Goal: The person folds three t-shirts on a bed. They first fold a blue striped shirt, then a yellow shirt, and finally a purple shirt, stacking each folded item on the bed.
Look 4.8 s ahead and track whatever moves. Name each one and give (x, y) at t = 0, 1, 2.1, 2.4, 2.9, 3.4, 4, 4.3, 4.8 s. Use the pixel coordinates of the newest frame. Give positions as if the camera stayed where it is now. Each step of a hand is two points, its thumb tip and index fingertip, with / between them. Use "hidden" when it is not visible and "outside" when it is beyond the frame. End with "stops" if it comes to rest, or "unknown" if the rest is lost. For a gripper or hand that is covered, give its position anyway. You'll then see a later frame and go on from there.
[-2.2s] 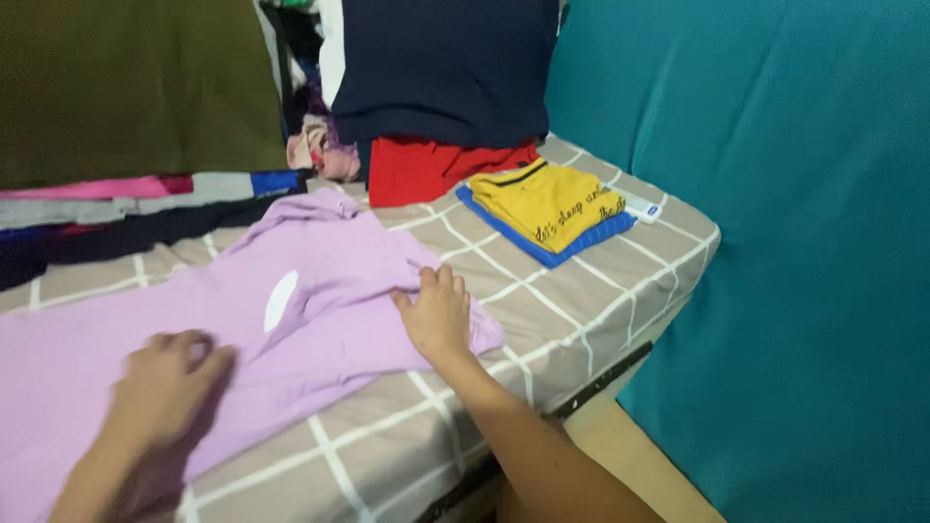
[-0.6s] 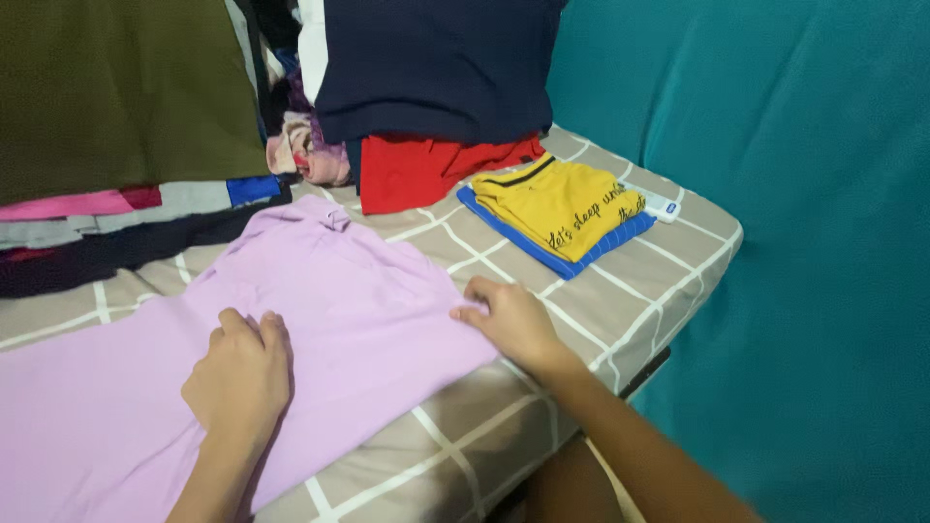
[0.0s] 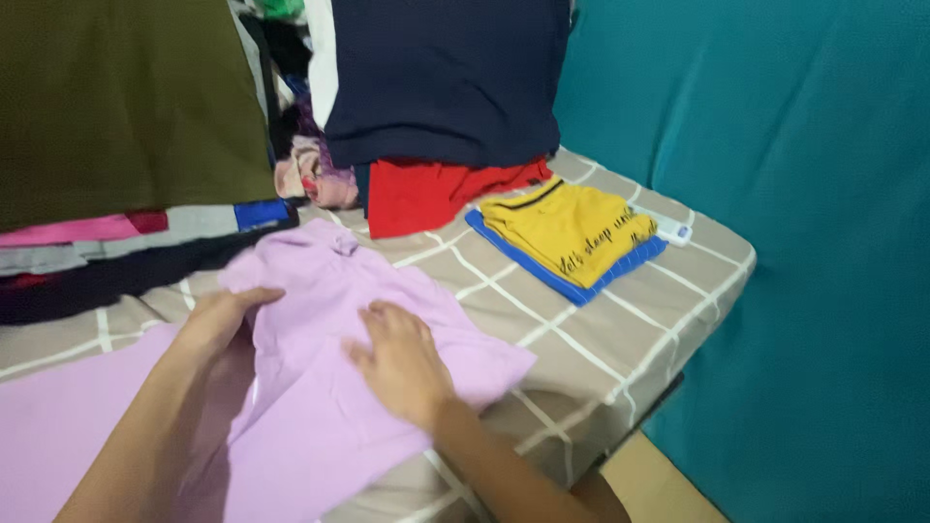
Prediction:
light purple t-shirt: (218, 400) (71, 463) (124, 469) (78, 512) outside outside outside outside (123, 509)
left hand: (280, 293)/(284, 287) (212, 418)/(214, 390) outside outside outside outside outside outside (227, 476)/(202, 420)
right hand: (349, 343)/(365, 308) (407, 347)/(400, 304) (330, 244)/(324, 233) (390, 256)/(376, 228) (473, 363)/(444, 336) (456, 401)/(438, 363) (319, 421)/(300, 373) (310, 428)/(296, 378) (387, 433)/(374, 381)

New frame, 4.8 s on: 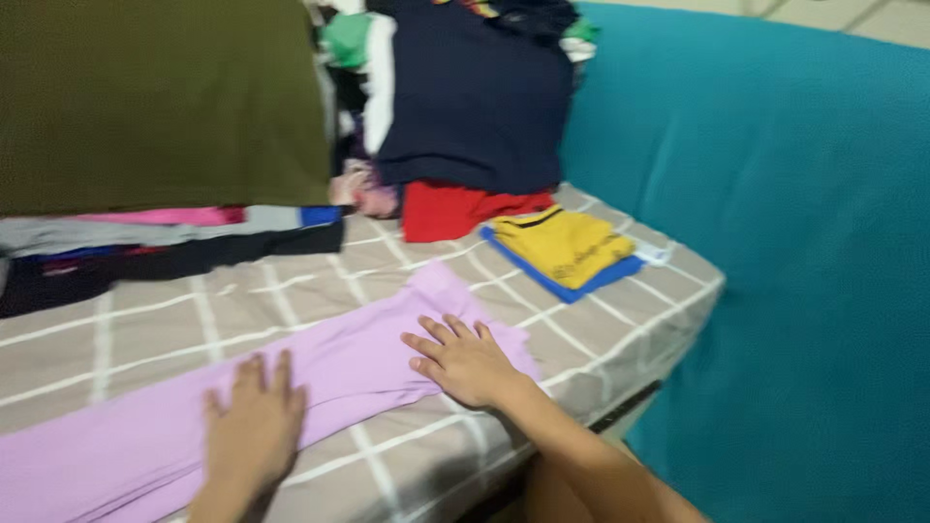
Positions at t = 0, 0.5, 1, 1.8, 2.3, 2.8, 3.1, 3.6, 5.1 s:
light purple t-shirt: (240, 392) (336, 371) (343, 356) (331, 372) (317, 369) (298, 377) (277, 386) (254, 387) (265, 398)
left hand: (304, 384)/(288, 344) (452, 401)/(450, 358) (443, 350)/(434, 334) (403, 318)/(395, 318) (376, 317)/(367, 339) (358, 316)/(355, 314) (363, 318)/(344, 302) (351, 311)/(336, 297) (383, 306)/(385, 292)
right hand: (417, 362)/(408, 329) (524, 356)/(536, 326) (539, 322)/(521, 306) (469, 278)/(467, 284) (469, 297)/(475, 297) (470, 269)/(476, 276) (458, 262)/(461, 268) (465, 278)/(476, 289) (446, 288)/(438, 276)

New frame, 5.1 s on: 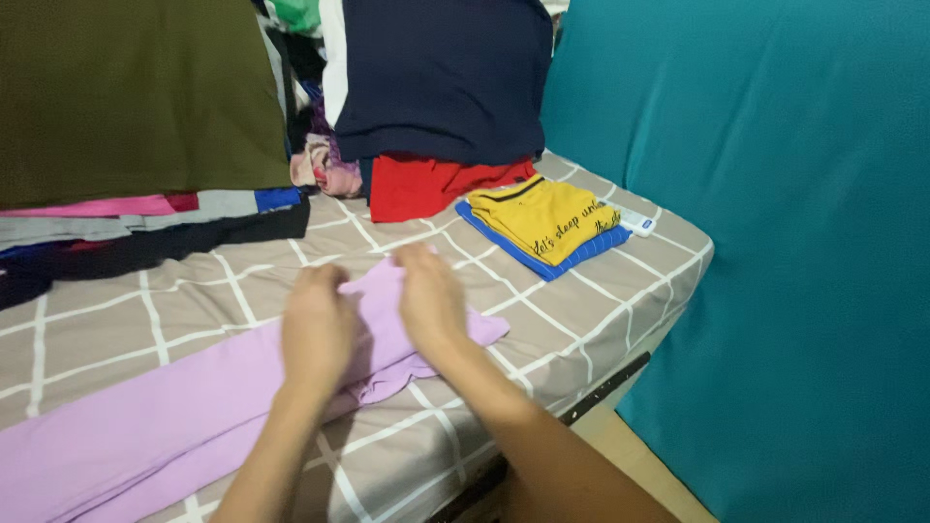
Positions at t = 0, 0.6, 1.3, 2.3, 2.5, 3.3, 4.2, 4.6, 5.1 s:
light purple t-shirt: (203, 407) (189, 404) (158, 423) (203, 393) (196, 387) (273, 388) (261, 369) (256, 380) (256, 380)
left hand: (338, 300)/(342, 284) (368, 319)/(344, 290) outside outside outside (3, 398)/(15, 381) (161, 427)/(153, 409) (174, 464)/(161, 432) (132, 368)/(133, 366)
right hand: (409, 277)/(401, 264) (380, 310)/(391, 271) (162, 402)/(160, 345) (18, 503)/(41, 421) (41, 486)/(68, 419) (217, 351)/(208, 359) (243, 356)/(260, 328) (246, 378)/(266, 355) (246, 383)/(278, 351)

